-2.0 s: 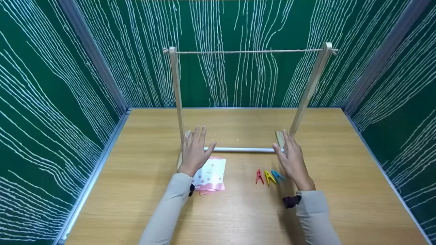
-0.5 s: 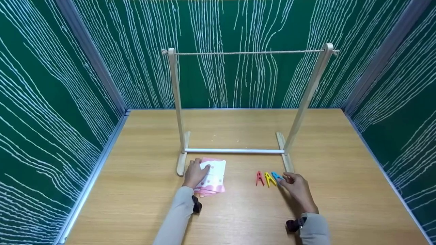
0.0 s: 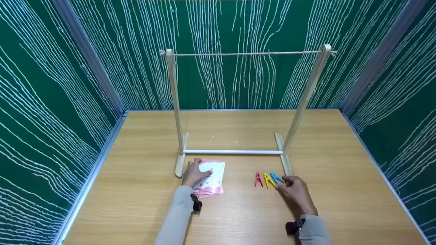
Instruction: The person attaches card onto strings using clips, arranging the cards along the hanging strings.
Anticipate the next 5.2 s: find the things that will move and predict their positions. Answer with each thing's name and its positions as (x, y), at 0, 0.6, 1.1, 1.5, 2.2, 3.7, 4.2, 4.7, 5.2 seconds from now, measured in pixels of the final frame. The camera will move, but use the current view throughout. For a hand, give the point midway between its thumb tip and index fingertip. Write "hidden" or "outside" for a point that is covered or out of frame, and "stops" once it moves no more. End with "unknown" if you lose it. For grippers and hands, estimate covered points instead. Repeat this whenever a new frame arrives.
white and pink strawberry card: (210, 176) (210, 176) (210, 176) (210, 176) (209, 176) (234, 160) (243, 148) (253, 132) (261, 117)
blue clothespin: (276, 178) (276, 178) (276, 178) (278, 178) (279, 175) (282, 151) (281, 138) (288, 118) (290, 100)
left hand: (216, 165) (216, 167) (214, 169) (214, 169) (212, 165) (234, 147) (242, 135) (251, 119) (257, 105)
right hand: (288, 180) (287, 180) (287, 180) (288, 181) (290, 175) (295, 147) (293, 133) (300, 112) (304, 96)

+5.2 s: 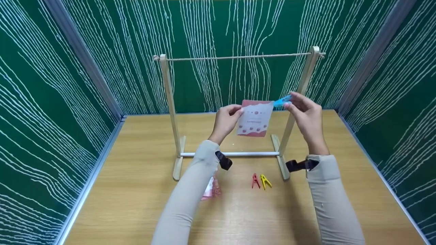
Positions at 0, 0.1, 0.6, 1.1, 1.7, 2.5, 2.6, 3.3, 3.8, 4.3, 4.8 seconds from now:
white and pink strawberry card: (255, 118) (256, 116) (260, 105) (263, 93) (267, 84) (270, 79) (270, 79) (269, 80) (269, 80) (269, 79) (275, 80)
blue clothespin: (282, 101) (283, 99) (285, 86) (287, 72) (288, 62) (287, 52) (286, 52) (282, 57) (280, 58) (281, 58) (281, 52)
left hand: (252, 107) (253, 105) (256, 94) (258, 83) (262, 73) (264, 68) (264, 68) (265, 68) (264, 70) (263, 72) (254, 77)
right hand: (297, 97) (297, 94) (300, 81) (303, 68) (305, 57) (306, 44) (305, 44) (296, 48) (293, 49) (294, 51) (296, 61)

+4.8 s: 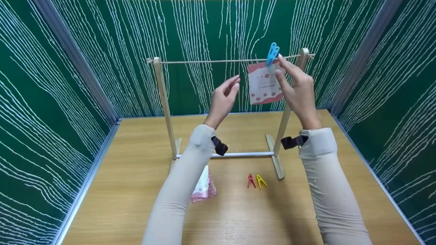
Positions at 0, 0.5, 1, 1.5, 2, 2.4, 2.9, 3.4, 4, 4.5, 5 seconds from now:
white and pink strawberry card: (202, 183) (202, 183) (202, 183) (202, 183) (202, 183) (202, 183) (202, 183) (188, 181) stops
left hand: (247, 79) (229, 98) (217, 116) (210, 131) (204, 145) (201, 156) (199, 161) (199, 166) stops
right hand: (287, 62) (291, 81) (287, 101) (283, 122) (279, 141) (276, 153) (274, 166) (271, 176) (267, 180) stops

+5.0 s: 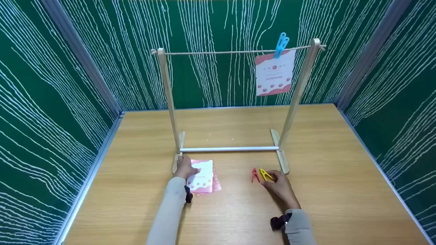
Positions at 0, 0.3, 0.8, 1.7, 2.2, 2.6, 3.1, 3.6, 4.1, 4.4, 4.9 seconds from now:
white and pink strawberry card: (200, 176) (201, 176) (200, 176) (207, 167) (214, 158) (218, 150) (224, 137) (229, 126) (231, 115) (233, 106) (236, 94)
yellow clothespin: (266, 175) (266, 175) (267, 174) (268, 167) (263, 158) (260, 149) (258, 137) (257, 127) (254, 110) (256, 95) (257, 78)
left hand: (202, 161) (202, 161) (202, 161) (209, 149) (214, 145) (219, 136) (222, 126) (226, 115) (228, 104) (230, 95) (233, 84)
right hand: (273, 176) (274, 176) (277, 174) (279, 161) (276, 152) (273, 145) (271, 131) (270, 121) (268, 104) (269, 91) (271, 73)

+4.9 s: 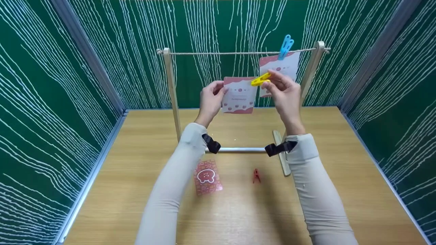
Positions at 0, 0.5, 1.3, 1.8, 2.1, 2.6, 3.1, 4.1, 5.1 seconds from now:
white and pink strawberry card: (240, 95) (241, 87) (241, 78) (243, 77) (242, 77) (242, 80) (242, 82) (246, 77) (246, 77)
yellow clothespin: (260, 80) (256, 68) (261, 52) (258, 50) (255, 52) (251, 56) (249, 60) (250, 50) (250, 50)
left hand: (236, 85) (237, 74) (237, 65) (238, 64) (239, 64) (239, 66) (240, 70) (226, 77) (214, 121)
right hand: (274, 75) (271, 63) (277, 46) (275, 42) (270, 43) (264, 47) (259, 52) (269, 63) (273, 119)

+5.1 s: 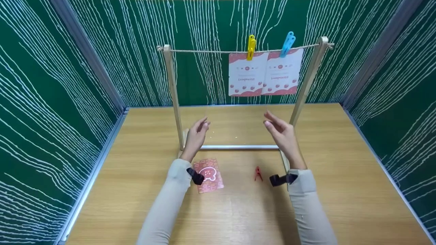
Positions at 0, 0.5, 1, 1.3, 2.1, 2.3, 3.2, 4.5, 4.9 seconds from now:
left hand: (215, 119) (211, 140) (208, 152) (207, 158) (207, 166) stops
right hand: (275, 117) (277, 137) (276, 152) (274, 159) (269, 171) stops

